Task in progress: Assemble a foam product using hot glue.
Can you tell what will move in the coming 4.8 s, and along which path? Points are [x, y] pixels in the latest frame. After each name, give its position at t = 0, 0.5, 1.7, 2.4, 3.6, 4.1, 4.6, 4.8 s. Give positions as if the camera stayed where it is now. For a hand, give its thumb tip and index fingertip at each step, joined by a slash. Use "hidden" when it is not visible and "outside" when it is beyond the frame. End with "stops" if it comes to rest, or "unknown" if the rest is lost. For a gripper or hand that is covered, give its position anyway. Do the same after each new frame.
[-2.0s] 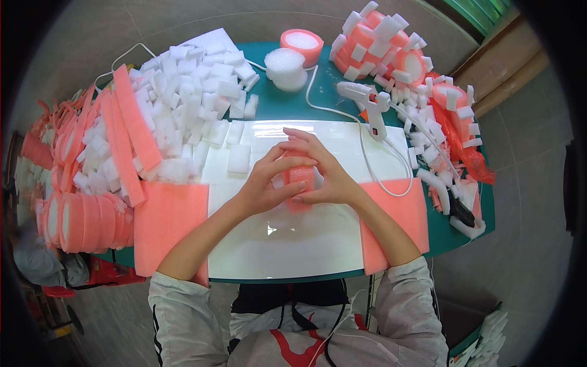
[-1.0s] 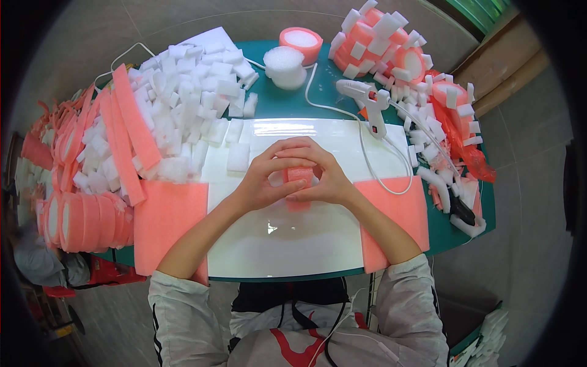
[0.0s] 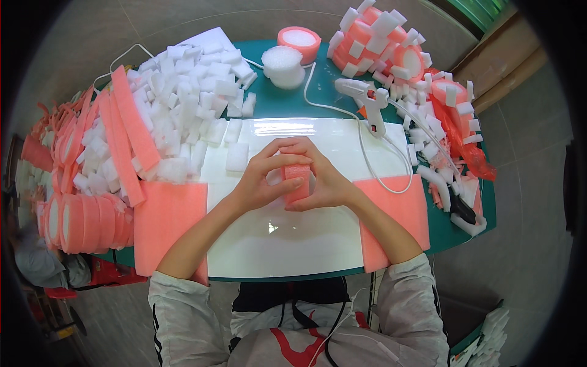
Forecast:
left hand: [300, 183]/[307, 163] [299, 186]/[307, 165] [300, 183]/[309, 165] [300, 183]/[309, 164] [299, 181]/[307, 162] [297, 182]/[307, 162] [290, 172]/[306, 161] [291, 172]/[307, 160]
right hand: [290, 209]/[282, 154] [288, 203]/[283, 161] [303, 171]/[286, 153] [303, 172]/[286, 154] [300, 169]/[283, 153] stops

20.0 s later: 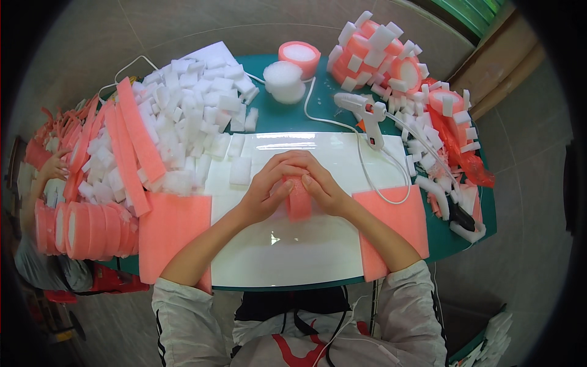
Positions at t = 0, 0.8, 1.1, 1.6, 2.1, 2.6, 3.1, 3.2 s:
left hand: [291, 185]/[304, 175] [291, 186]/[304, 175] [292, 186]/[305, 176] [294, 186]/[307, 176] [293, 187]/[306, 176] [298, 198]/[306, 176] stops

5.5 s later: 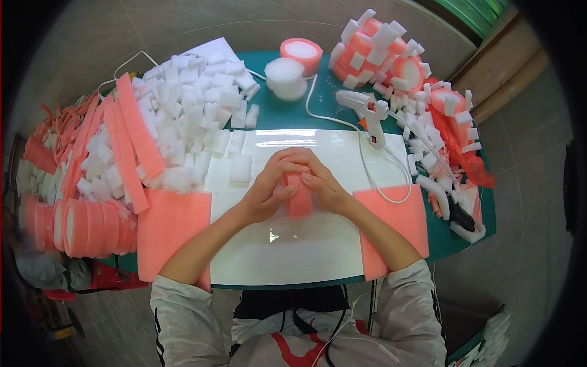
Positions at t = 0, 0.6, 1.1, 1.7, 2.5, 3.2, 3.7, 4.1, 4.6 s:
left hand: [296, 188]/[305, 172] [297, 188]/[306, 172] [298, 198]/[303, 173] [301, 200]/[304, 173] [304, 201]/[307, 174] [302, 211]/[310, 171] stops

